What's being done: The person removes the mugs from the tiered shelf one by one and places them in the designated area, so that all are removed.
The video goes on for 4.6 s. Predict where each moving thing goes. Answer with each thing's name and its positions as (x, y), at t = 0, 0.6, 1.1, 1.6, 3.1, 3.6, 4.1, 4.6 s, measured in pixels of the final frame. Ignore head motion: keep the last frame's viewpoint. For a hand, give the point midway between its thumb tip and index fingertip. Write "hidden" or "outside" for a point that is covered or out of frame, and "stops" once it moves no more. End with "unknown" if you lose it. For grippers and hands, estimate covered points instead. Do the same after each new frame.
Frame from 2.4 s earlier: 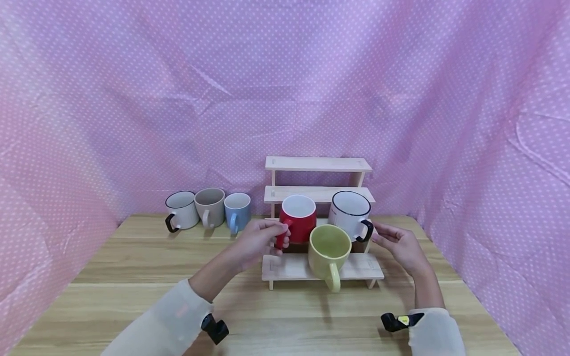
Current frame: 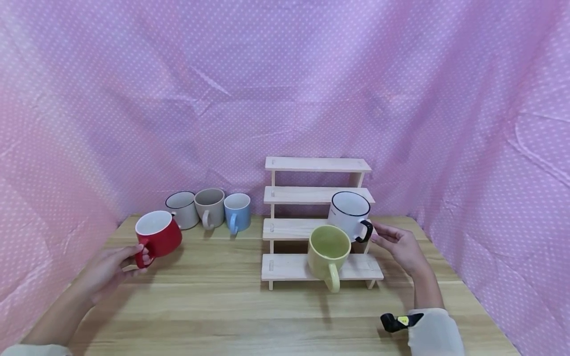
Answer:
left hand: (139, 254) (136, 259) (133, 259) (133, 261) (192, 210) (234, 216) (269, 223) (310, 229)

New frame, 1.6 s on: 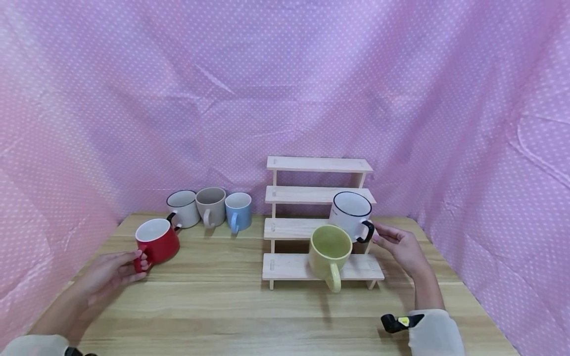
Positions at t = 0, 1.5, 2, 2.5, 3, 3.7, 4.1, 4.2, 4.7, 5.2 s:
left hand: (134, 260) (194, 209) (235, 215) (270, 223) (312, 229) (361, 238) (368, 237) (369, 238) (373, 248) (373, 251)

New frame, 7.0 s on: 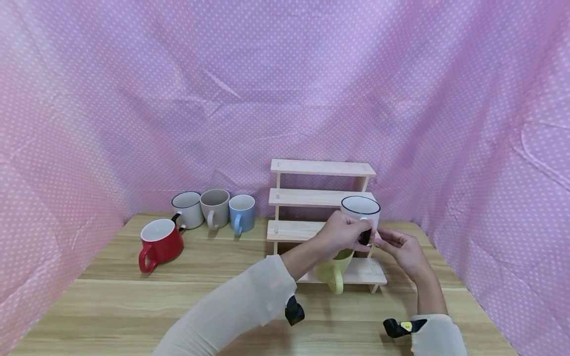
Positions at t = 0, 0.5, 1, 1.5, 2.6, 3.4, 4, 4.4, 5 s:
white mug with black rim and handle: (360, 219) (372, 224) (365, 213) (346, 202) (246, 196) (211, 222) (207, 242) (204, 242) (201, 242)
left hand: (375, 232) (375, 234) (366, 227) (343, 217) (236, 210) (200, 236) (193, 255) (189, 256) (186, 258)

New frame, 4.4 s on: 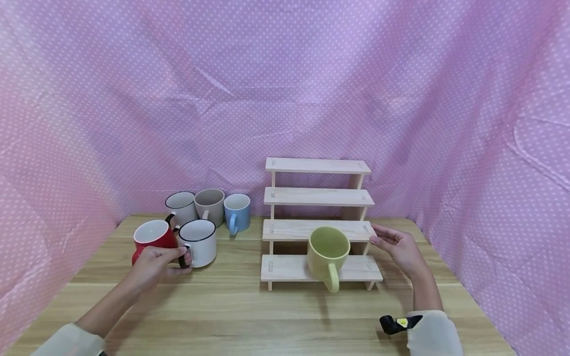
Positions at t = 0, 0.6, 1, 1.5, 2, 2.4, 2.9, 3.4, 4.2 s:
left hand: (183, 258) (180, 260) (178, 261) (176, 259) (179, 242) (208, 239) (247, 245) (295, 266) (332, 293)

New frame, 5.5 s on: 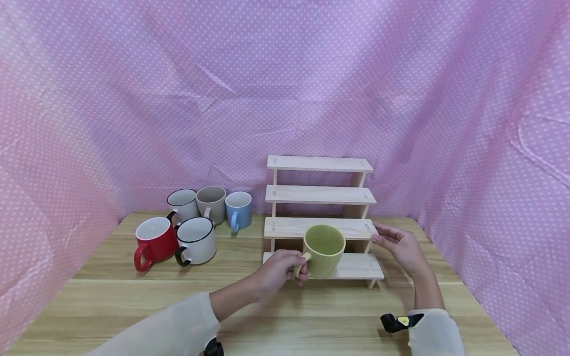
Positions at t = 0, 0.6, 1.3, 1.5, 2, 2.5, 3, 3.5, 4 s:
yellow-green mug: (322, 251) (324, 257) (294, 233) (279, 226) (243, 219) (235, 230) (237, 240) (232, 239) (231, 238)
left hand: (304, 269) (294, 264) (262, 242) (248, 238) (216, 235) (212, 246) (217, 253) stops

